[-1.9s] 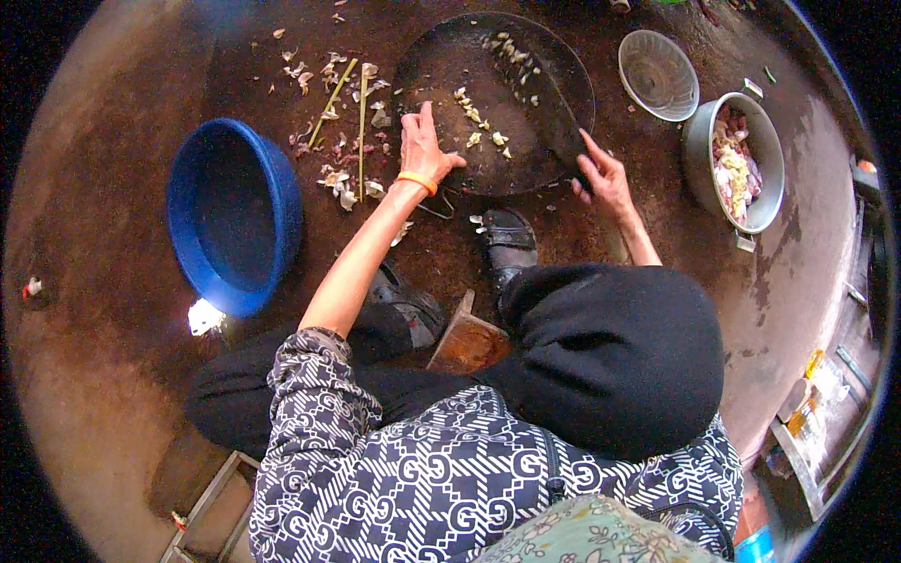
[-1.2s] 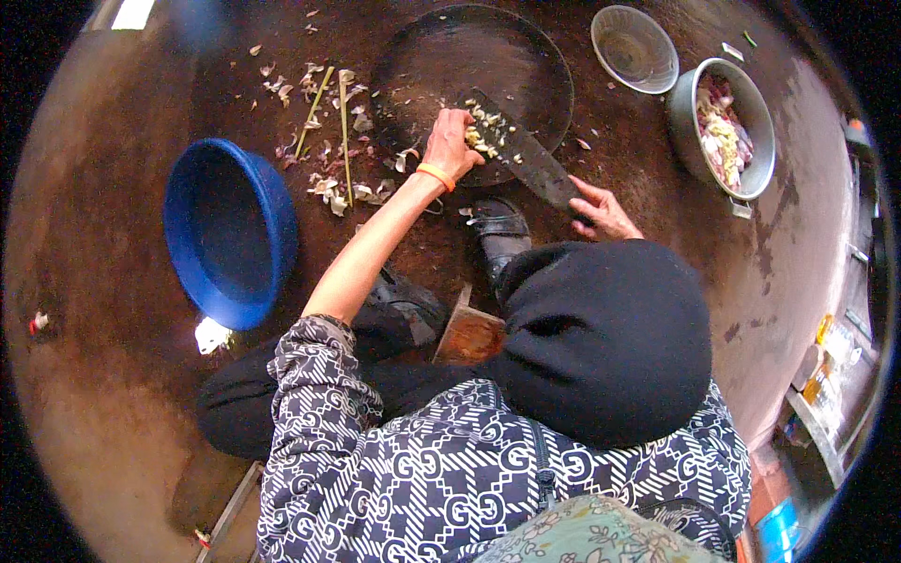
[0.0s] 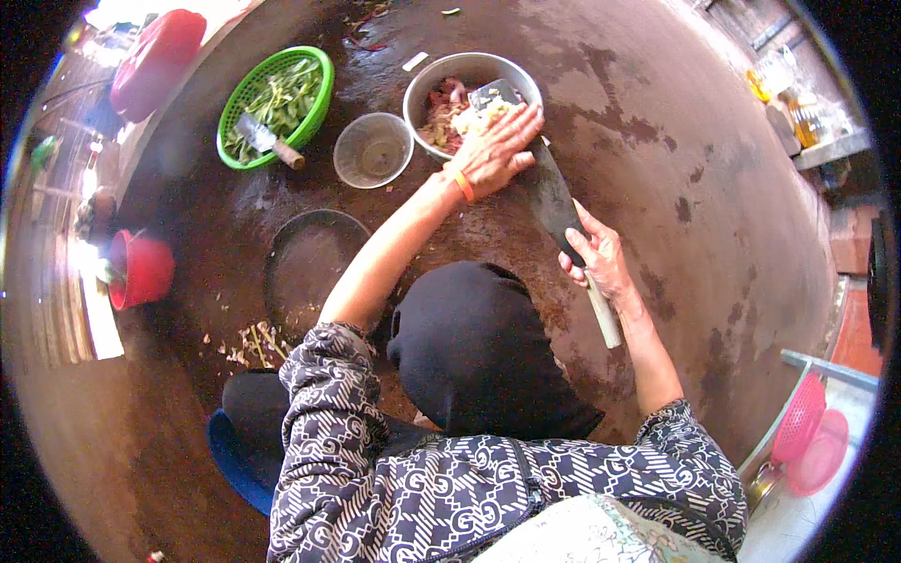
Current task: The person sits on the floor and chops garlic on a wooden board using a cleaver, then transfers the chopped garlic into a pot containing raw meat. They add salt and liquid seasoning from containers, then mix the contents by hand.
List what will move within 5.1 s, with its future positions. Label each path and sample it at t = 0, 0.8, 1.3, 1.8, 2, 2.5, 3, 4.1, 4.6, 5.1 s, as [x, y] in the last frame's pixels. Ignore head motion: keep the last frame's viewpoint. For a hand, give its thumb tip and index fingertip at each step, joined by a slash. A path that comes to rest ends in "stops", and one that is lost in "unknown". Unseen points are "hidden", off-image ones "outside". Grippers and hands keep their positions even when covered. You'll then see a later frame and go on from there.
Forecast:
cleaver with pale handle: [550, 197] [579, 209] [419, 234] [302, 310] stops
clear plastic bowl: [373, 151] [373, 151] [373, 151] [373, 151] [373, 151] [373, 151] [373, 151] [590, 385] [640, 518] [708, 557]
left hand: [530, 160]/[540, 118] [553, 205]/[570, 165] [315, 225]/[317, 199] [289, 416]/[278, 395] [325, 465]/[314, 443] [283, 463]/[271, 423] [280, 481]/[271, 430] [340, 548]/[335, 521] [166, 418]/[172, 402] [180, 309]/[190, 304]
right hand: [568, 232]/[567, 200] [603, 255]/[616, 212] [511, 279]/[506, 252] [382, 322]/[369, 314] [407, 346]/[408, 344] [423, 371]/[424, 368] [403, 353]/[419, 352] [620, 423]/[614, 442] [603, 533]/[589, 534] outside/[664, 557]

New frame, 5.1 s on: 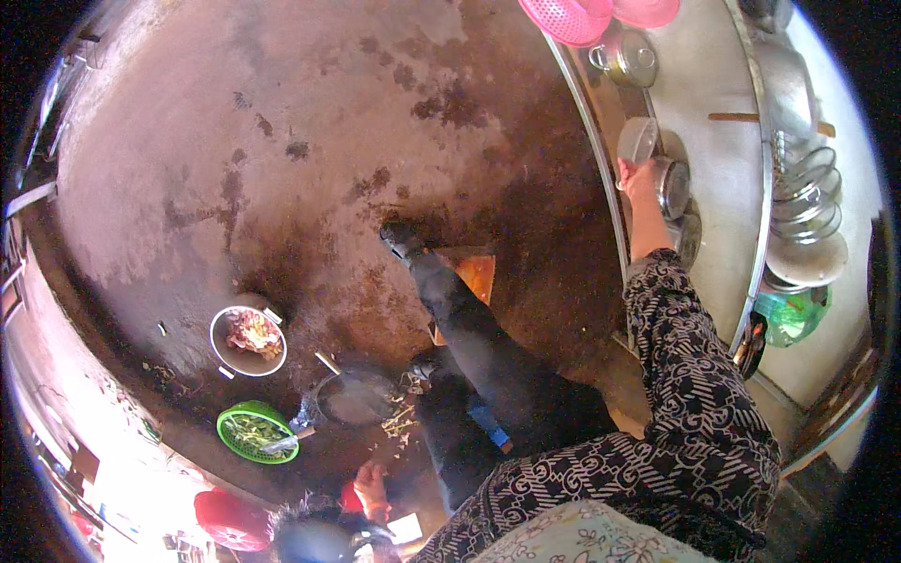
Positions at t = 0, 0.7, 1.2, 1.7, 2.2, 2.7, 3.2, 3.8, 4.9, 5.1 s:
clear plastic bowl: [638, 144] [597, 128] hidden hidden hidden hidden hidden hidden hidden hidden
metal pot of raw meat: [249, 339] [249, 339] [249, 339] [233, 373] [231, 410] [166, 505] hidden hidden hidden hidden
left hand: [377, 468]/[374, 462] [346, 453]/[337, 448] [263, 397]/[257, 395] [224, 379]/[218, 377] [248, 443]/[260, 438] [185, 488]/[191, 480] [109, 499]/[112, 491] unknown
right hand: [644, 155]/[620, 155] [359, 229]/[358, 219] [276, 300]/[282, 291] [256, 296]/[270, 293] [204, 362]/[216, 355] [135, 450]/[148, 440] unknown

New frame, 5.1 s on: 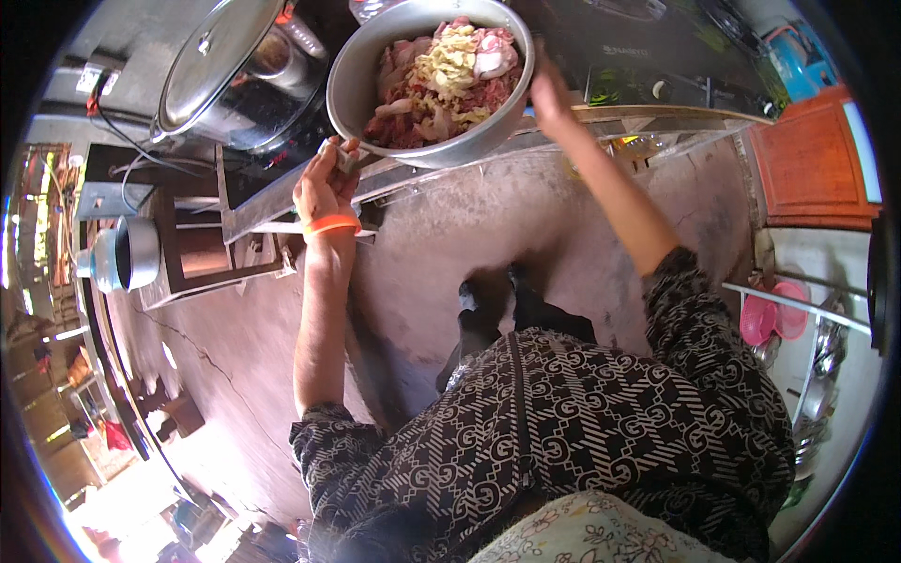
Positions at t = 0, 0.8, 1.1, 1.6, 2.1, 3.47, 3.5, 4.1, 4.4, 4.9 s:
metal pot of raw meat: [431, 80] [438, 73] [437, 74] [450, 65] stops
clear plastic salt jar: outside outside outside outside outside [436, 263] [431, 270] [337, 295] [320, 258] [346, 187]
orange salt jar lid: outside outside outside outside outside [483, 200] [473, 209] [351, 251] [346, 230] [286, 132]
white plastic spoon: hidden hidden hidden hidden hidden [449, 252] [442, 257] [334, 295] [304, 258] hidden
left hand: [326, 146]/[333, 140] [335, 152]/[344, 143] [344, 157]/[358, 148] [316, 265]/[324, 254] [352, 185]/[358, 167] [371, 280]/[420, 205] [367, 289]/[412, 216] [285, 317]/[312, 268] [254, 282]/[288, 237] [247, 217]/[279, 163]
right hand: [537, 40]/[516, 37] [537, 147]/[530, 143] [547, 15]/[547, 5] outside outside [533, 205]/[455, 144] [509, 169]/[445, 124] [365, 86]/[354, 98] [352, 96]/[342, 101] [310, 165]/[284, 89]

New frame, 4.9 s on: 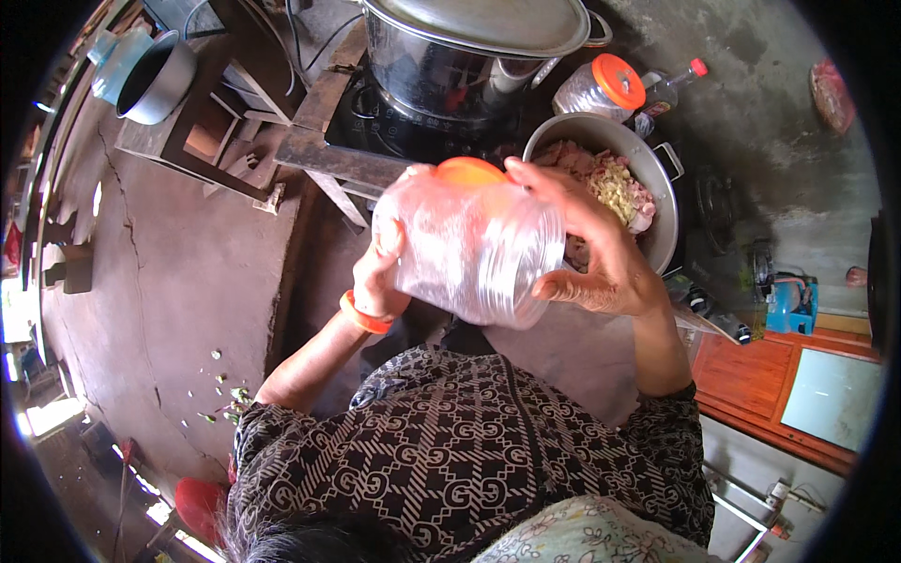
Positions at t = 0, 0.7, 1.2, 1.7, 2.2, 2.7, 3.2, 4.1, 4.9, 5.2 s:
clear plastic salt jar: [469, 251] [545, 218] [611, 214] [648, 209] [633, 191] [625, 180] [634, 185] [587, 171] [492, 174] [557, 196]
orange salt jar lid: [472, 173] [584, 131] [604, 176] [650, 183] [630, 166] [619, 166] [625, 166] [583, 163] [520, 151] [583, 172]
white plastic spoon: hidden hidden hidden [599, 195] [606, 186] [633, 192] [618, 180] [639, 175] [689, 172] [701, 206]
left hand: [387, 226]/[421, 176] [489, 170]/[507, 110] [585, 149]/[589, 133] [649, 152]/[624, 136] [626, 134]/[609, 129] [606, 125]/[596, 131] [622, 137]/[607, 136] [572, 132]/[559, 135] [423, 157]/[463, 123] [494, 163]/[522, 130]
right hand: [531, 278]/[523, 157] [609, 270]/[604, 263] [630, 242]/[617, 217] [647, 243]/[645, 220] [658, 215]/[656, 198] [680, 200]/[665, 185] [658, 195]/[656, 175] [689, 182]/[675, 170] [715, 187]/[713, 176] [746, 225]/[742, 209]

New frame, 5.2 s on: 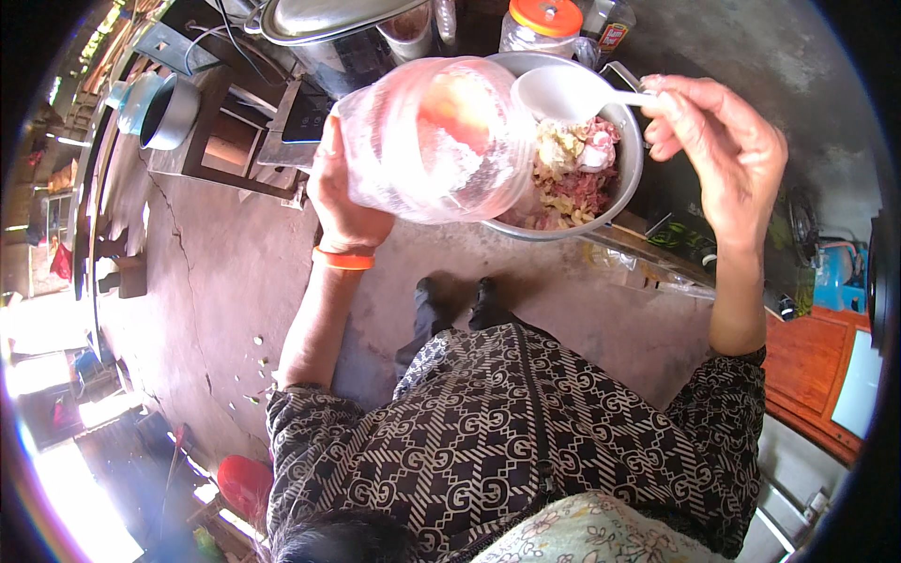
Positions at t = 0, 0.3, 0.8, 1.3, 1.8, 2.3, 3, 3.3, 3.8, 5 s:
clear plastic salt jar: [436, 141] [491, 138] [490, 124] [386, 112] [409, 148] [410, 207] [387, 171] [260, 179] [169, 164] [151, 171]
orange salt jar lid: [453, 110] [488, 107] [478, 102] [392, 91] [418, 111] [446, 126] [417, 110] [201, 171] [150, 133] [130, 171]
white plastic spoon: [577, 94] [578, 101] [578, 109] [578, 115] [589, 75] [422, 228] hidden hidden hidden hidden
left hand: [315, 130]/[366, 92] [396, 101]/[434, 81] [413, 86]/[444, 83] [293, 115]/[337, 101] [302, 149]/[355, 116] [323, 170]/[402, 118] [311, 178]/[387, 127] [265, 154]/[310, 131] [180, 174]/[194, 141] [168, 159]/[150, 182]
right hand: [669, 102]/[653, 82] [553, 132]/[546, 116] [562, 124]/[552, 124] [630, 111]/[620, 101] [673, 84]/[655, 59] [573, 135]/[557, 110] [483, 245]/[416, 53] [300, 216]/[254, 123] [179, 141]/[199, 86] [330, 12]/[329, 7]

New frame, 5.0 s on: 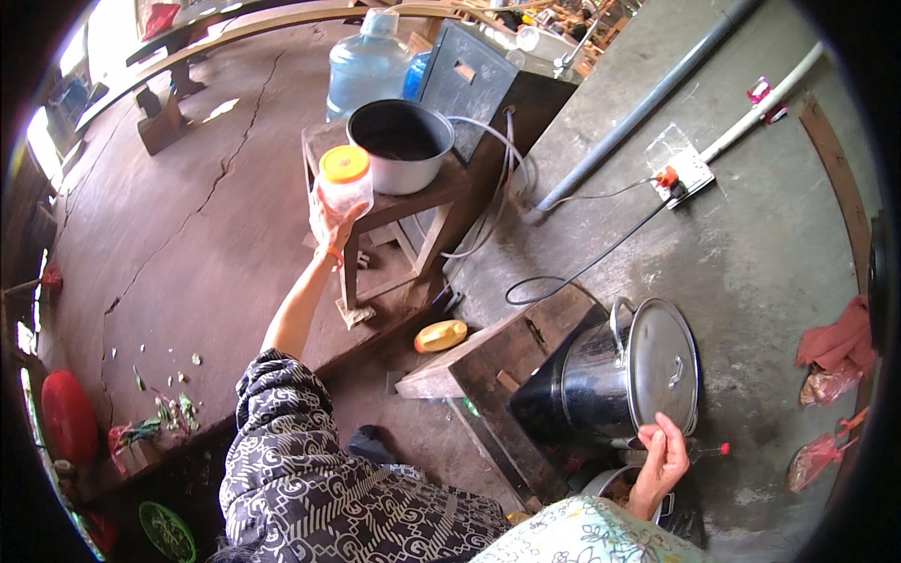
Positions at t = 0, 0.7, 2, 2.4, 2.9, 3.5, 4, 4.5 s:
clear plastic salt jar: [346, 187] [337, 168] [428, 211] stops
orange salt jar lid: [343, 163] [334, 144] [396, 160] stops
red-capped sauce bottle: [704, 452] [704, 452] [704, 452] [685, 444] [716, 474] [701, 553] [692, 558] [688, 560]
left hand: [366, 201]/[321, 179] [353, 182]/[312, 164] [468, 328]/[465, 290] [621, 436]/[632, 390] [711, 474]/[722, 468] [718, 512]/[731, 513] [712, 532]/[708, 518] [715, 525]/[687, 525]
right hand: [661, 432]/[659, 416] [681, 441]/[678, 430] [667, 483]/[685, 477] [663, 443]/[679, 441] [708, 470]/[726, 464] [671, 556]/[699, 528] [664, 562]/[690, 539] outside/[682, 544]

